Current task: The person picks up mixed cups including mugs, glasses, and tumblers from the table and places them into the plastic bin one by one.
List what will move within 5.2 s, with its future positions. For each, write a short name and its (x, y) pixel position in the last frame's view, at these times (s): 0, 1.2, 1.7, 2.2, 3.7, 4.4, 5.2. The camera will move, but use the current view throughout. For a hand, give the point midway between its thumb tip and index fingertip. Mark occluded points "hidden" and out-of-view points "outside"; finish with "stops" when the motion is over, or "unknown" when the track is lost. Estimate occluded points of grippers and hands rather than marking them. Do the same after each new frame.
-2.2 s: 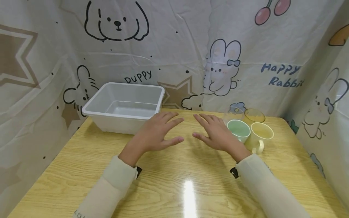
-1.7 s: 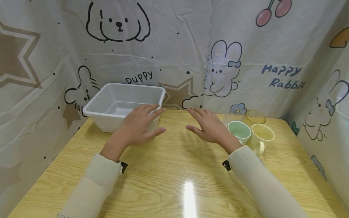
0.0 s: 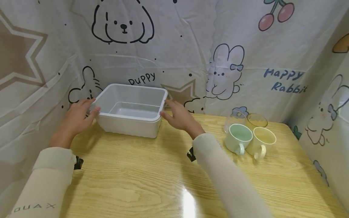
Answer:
white plastic bin: (130, 112) (130, 112) (129, 112) (132, 113) (144, 114) (150, 114) (157, 115)
left hand: (99, 103) (94, 103) (94, 105) (95, 107) (107, 109) (114, 108) (120, 109)
right hand: (163, 106) (161, 107) (162, 108) (164, 108) (178, 109) (184, 110) (191, 111)

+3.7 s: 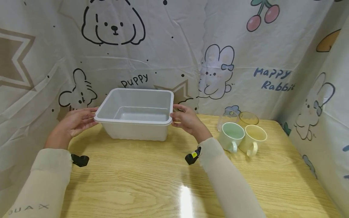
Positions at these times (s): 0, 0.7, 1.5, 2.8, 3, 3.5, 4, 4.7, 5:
white plastic bin: (136, 115) (143, 116) (150, 116) (158, 117) (160, 117) (165, 118) (169, 119) (174, 121) (176, 122)
left hand: (99, 111) (107, 110) (113, 110) (123, 113) (124, 113) (129, 114) (134, 115) (137, 117) (138, 118)
right hand: (171, 109) (178, 110) (184, 111) (193, 112) (195, 112) (200, 114) (204, 117) (209, 120) (211, 120)

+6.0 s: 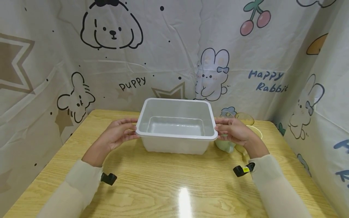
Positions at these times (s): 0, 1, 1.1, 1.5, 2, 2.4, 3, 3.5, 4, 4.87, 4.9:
white plastic bin: (176, 127) (177, 132) (177, 133) (177, 135) stops
left hand: (138, 124) (137, 129) (137, 130) (137, 132) (136, 134) (135, 134) (133, 127) (136, 118) (142, 110) stops
right hand: (211, 125) (215, 131) (215, 132) (215, 133) (216, 135) (217, 134) (225, 134) (231, 140) (230, 146) (228, 149) (228, 149)

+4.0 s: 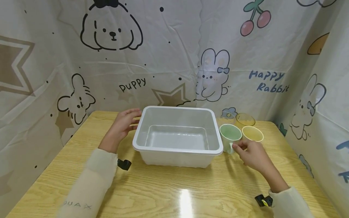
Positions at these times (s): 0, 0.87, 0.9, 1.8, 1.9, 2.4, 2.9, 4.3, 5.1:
light green mug: (229, 138) (229, 138) (229, 138) (229, 138) (229, 138) (229, 138) (225, 135) (229, 115) (220, 99)
right hand: (231, 146) (229, 149) (229, 149) (227, 146) (227, 146) (229, 146) (232, 144) (238, 124) (232, 105)

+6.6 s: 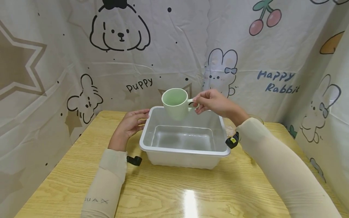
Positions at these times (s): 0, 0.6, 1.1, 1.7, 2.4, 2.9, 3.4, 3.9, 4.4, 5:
light green mug: (176, 105) (166, 109) (166, 115) (166, 124) (170, 131) (171, 131) (170, 132) (168, 133) stops
right hand: (193, 102) (184, 106) (182, 112) (180, 120) (182, 127) (185, 128) (186, 130) (185, 131) (184, 132) (182, 129)

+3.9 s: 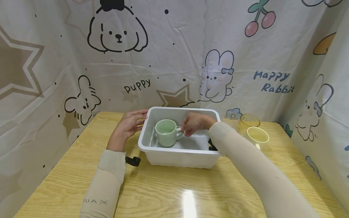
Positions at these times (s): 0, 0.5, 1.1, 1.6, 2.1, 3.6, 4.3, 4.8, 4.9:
right hand: (183, 131) (182, 132) (180, 129) (179, 119) (183, 108) (233, 115) (255, 133) (262, 144) (262, 145)

